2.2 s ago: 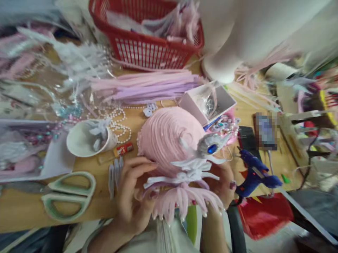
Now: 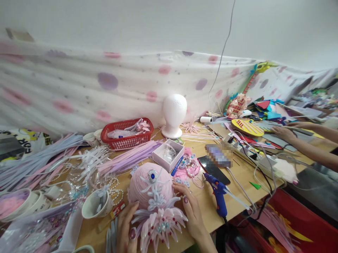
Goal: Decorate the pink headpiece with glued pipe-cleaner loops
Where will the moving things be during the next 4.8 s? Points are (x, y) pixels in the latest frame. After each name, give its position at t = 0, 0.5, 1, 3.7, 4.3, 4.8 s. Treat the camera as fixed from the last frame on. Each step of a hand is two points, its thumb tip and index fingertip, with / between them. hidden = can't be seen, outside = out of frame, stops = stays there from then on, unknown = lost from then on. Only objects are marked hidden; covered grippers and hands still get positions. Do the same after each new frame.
pale blue pipe-cleaner loop: hidden hidden hidden hidden (112, 235) (102, 234)
right hand: (183, 196)/(172, 187) (183, 197)/(172, 188) (183, 197)/(172, 188) (185, 196)/(173, 191) stops

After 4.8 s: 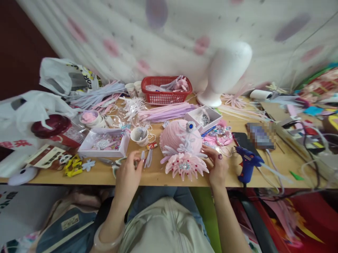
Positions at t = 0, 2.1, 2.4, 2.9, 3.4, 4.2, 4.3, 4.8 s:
pale blue pipe-cleaner loop: (143, 156) (192, 171) (207, 185) (210, 182) (209, 152) (199, 152) stops
left hand: (140, 160)/(140, 154) (176, 173)/(178, 188) (194, 184)/(192, 199) (198, 176)/(194, 189) unknown
right hand: (218, 154)/(202, 151) (267, 200)/(232, 200) (214, 182)/(208, 197) (225, 185)/(214, 189) (219, 152)/(219, 154) (210, 153)/(202, 148) (213, 155)/(204, 148) (213, 156)/(212, 149)

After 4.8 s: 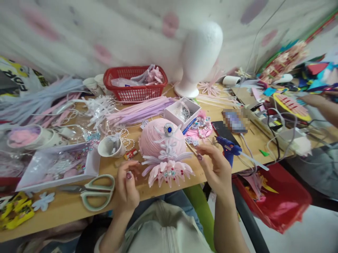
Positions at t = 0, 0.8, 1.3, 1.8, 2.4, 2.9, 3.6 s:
pale blue pipe-cleaner loop: (183, 155) (183, 155) (200, 147) (187, 193) (151, 179) (161, 162) (159, 165)
blue hot glue gun: (229, 149) (229, 149) (229, 149) (229, 149) (240, 150) (242, 195) (240, 208)
left hand: (129, 172)/(136, 165) (127, 169)/(134, 163) (134, 175)/(134, 169) (190, 189)/(202, 189) (141, 180)/(140, 177) (147, 165)/(143, 169) (143, 169)/(140, 175)
right hand: (197, 156)/(195, 149) (190, 153)/(186, 155) (210, 149)/(209, 150) (260, 210)/(249, 206) (231, 146)/(230, 152) (241, 207)/(215, 197) (232, 215)/(218, 212)

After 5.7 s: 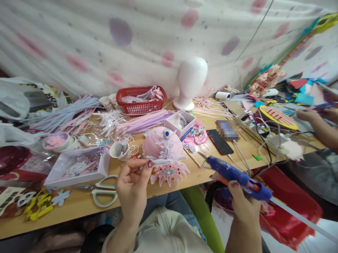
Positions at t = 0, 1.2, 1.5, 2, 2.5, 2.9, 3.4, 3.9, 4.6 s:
pale blue pipe-cleaner loop: (160, 162) (158, 156) (185, 168) (196, 147) (187, 155) (182, 157) (180, 158) (180, 158) (181, 155)
blue hot glue gun: (238, 180) (223, 151) stops
left hand: (151, 161)/(145, 163) (148, 160)/(140, 164) (178, 173)/(180, 180) (136, 178)/(137, 179) (134, 182)/(132, 183) (136, 182)/(135, 181) (135, 181)/(137, 182) (135, 181)/(138, 180) (138, 179)/(138, 175)

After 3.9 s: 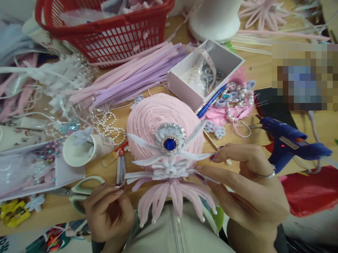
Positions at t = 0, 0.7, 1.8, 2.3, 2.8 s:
left hand: (122, 190)/(123, 194) (125, 191)/(120, 195) (90, 246)/(86, 237) (110, 214)/(111, 204) (115, 206)/(118, 197)
right hand: (213, 170)/(198, 170) (222, 167)/(211, 165) (215, 181)/(202, 171) (210, 165)/(202, 161) (212, 168)/(200, 155)

